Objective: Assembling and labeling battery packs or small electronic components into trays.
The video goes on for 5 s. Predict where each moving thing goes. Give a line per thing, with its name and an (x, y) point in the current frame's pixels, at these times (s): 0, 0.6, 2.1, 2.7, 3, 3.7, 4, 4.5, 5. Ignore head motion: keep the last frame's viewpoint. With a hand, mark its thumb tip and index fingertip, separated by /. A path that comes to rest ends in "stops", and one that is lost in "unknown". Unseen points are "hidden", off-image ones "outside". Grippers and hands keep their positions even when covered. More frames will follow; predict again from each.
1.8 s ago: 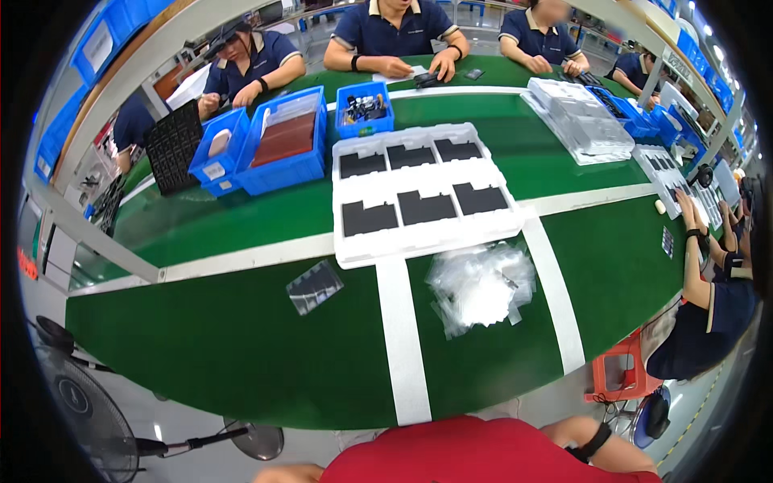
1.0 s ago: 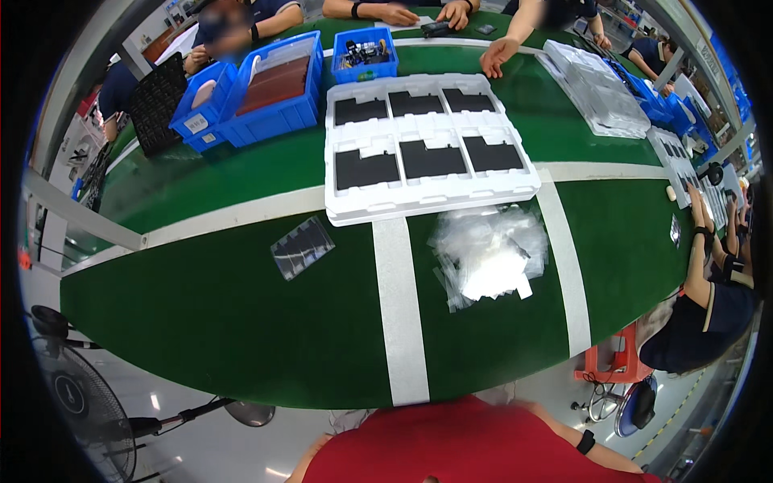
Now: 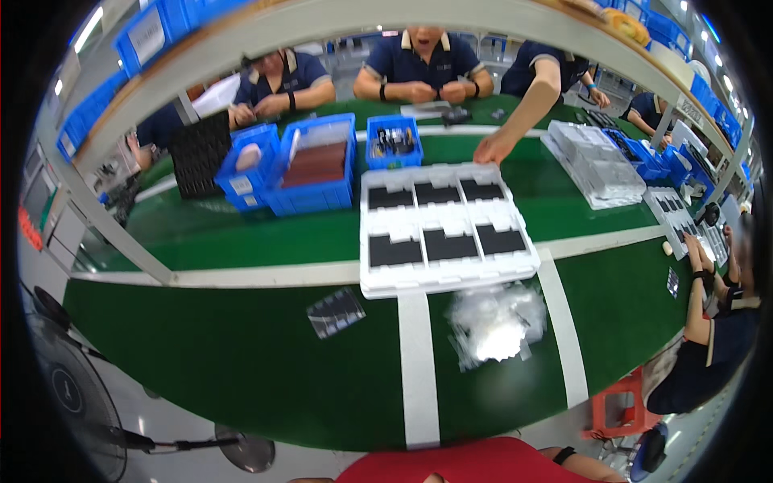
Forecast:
white plastic tray with six black parts: (444, 227) (468, 223) (575, 140) (651, 123) stops
small glossy label sheet: (335, 313) (335, 313) hidden (361, 304) (369, 310) (620, 301) (688, 294) (684, 288) (690, 292)
left hand: outside (385, 238)/(390, 245) (534, 201)/(535, 185) (353, 319)/(338, 294) (365, 320)/(354, 300) (393, 348)/(393, 327) (372, 352)/(368, 334) (360, 350)/(361, 340) (368, 261)/(378, 263)
right hand: (529, 440)/(518, 452) (545, 233)/(541, 255) (640, 165)/(614, 154) (594, 234)/(575, 234) (563, 293)/(550, 290) (622, 305)/(625, 296) (688, 297)/(688, 291) (684, 284)/(686, 283) (581, 232)/(575, 230)

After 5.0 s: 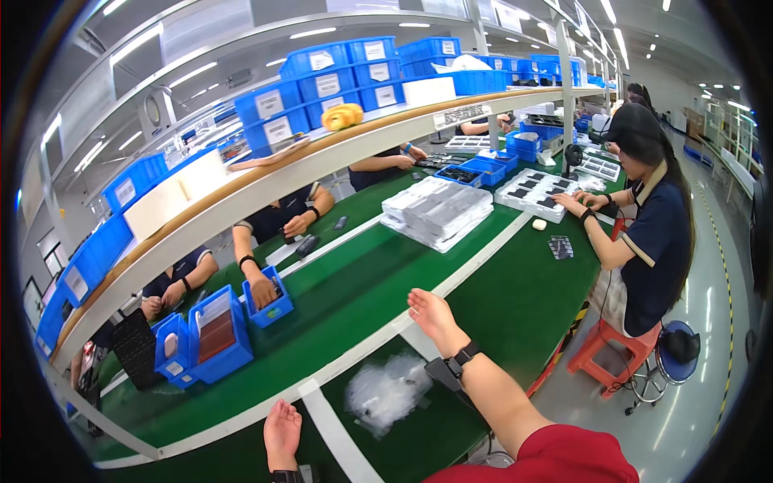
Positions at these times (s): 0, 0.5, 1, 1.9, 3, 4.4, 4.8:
black tray with six batteries: hidden hidden (432, 151) (504, 269) (517, 298) (389, 369) (326, 424)
left hand: (269, 405)/(277, 403) (276, 411)/(281, 410) (277, 413)/(282, 413) (270, 414)/(278, 414) (268, 415)/(277, 415) (259, 411)/(298, 402) (285, 468)/(294, 447)
right hand: (419, 291)/(415, 292) (423, 305)/(418, 308) (425, 307)/(419, 310) (518, 322)/(517, 318) (556, 331)/(569, 331) (488, 349)/(474, 337) (406, 349)/(389, 361)

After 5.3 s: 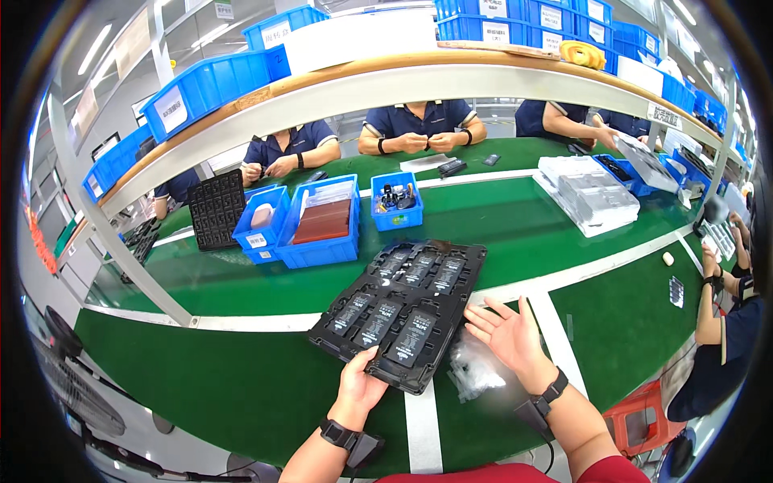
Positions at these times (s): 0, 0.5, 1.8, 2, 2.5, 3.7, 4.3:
pile of clear plastic film strips: (479, 365) (479, 365) (498, 356) (495, 354) (496, 355) (497, 357) (503, 355)
left hand: (373, 349)/(386, 334) (397, 331)/(408, 316) (396, 327)/(409, 311) (400, 339)/(420, 338) (410, 378)/(428, 386) (478, 439)/(478, 388) (501, 420)/(493, 370)
right hand: (524, 294)/(485, 298) (514, 307)/(510, 298) (485, 358)/(478, 331) (496, 348)/(493, 328) (505, 337)/(497, 318) (500, 332)/(490, 309) (500, 341)/(492, 331)

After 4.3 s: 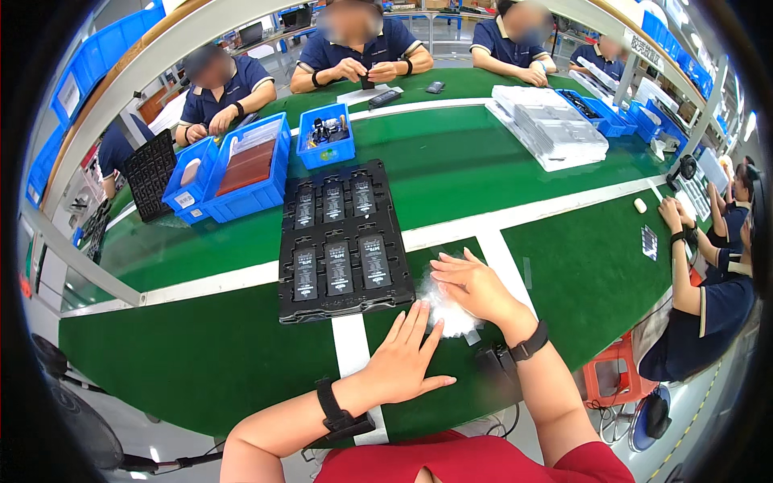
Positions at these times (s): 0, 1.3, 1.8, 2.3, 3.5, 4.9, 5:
left hand: (451, 379)/(438, 321) (448, 345)/(418, 291) (449, 336)/(421, 281) (449, 338)/(446, 302) (441, 282)/(431, 279) (465, 290)/(461, 276) (464, 288)/(461, 277)
right hand: (445, 287)/(436, 276) (459, 267)/(447, 242) (455, 274)/(439, 251) (450, 276)/(427, 248) (474, 239)/(459, 231) (483, 236)/(444, 237) (483, 237)/(442, 238)

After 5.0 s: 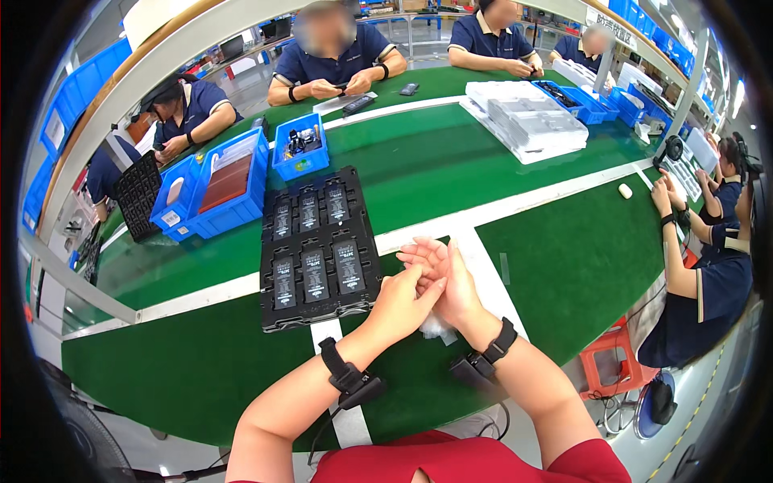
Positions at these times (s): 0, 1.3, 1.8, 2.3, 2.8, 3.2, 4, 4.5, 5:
pile of clear plastic film strips: (435, 309) (438, 303) (436, 300) (430, 300) (432, 298) (441, 289) stops
left hand: (440, 289)/(436, 278) (425, 300)/(427, 291) (421, 315)/(430, 297) (411, 324)/(431, 302) (408, 321)/(431, 297) (406, 322)/(428, 296) (446, 371)/(456, 336) (442, 359)/(451, 325) (437, 358)/(444, 321)
right hand: (455, 236)/(415, 240) (482, 237)/(445, 237) (491, 230)/(456, 229) (460, 235)/(417, 245) (491, 222)/(449, 222) (506, 268)/(506, 251) (451, 259)/(450, 239) (448, 270)/(439, 244) (449, 273)/(457, 259)

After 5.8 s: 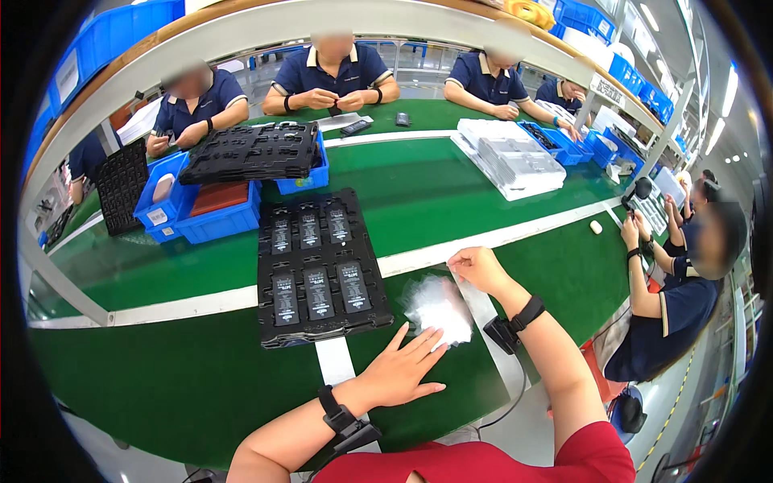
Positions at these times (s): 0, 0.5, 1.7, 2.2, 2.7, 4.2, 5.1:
left hand: (442, 386)/(445, 344) (444, 386)/(445, 345) (443, 383)/(444, 342) (441, 380)/(444, 340) (405, 334)/(407, 281) (428, 356)/(407, 282) (434, 348)/(409, 281)
right hand: (455, 267)/(450, 264) (450, 277)/(445, 274) (428, 276)/(415, 274) (450, 292)/(438, 270) (444, 352)/(449, 285) (436, 298)/(429, 265) (445, 306)/(431, 280)

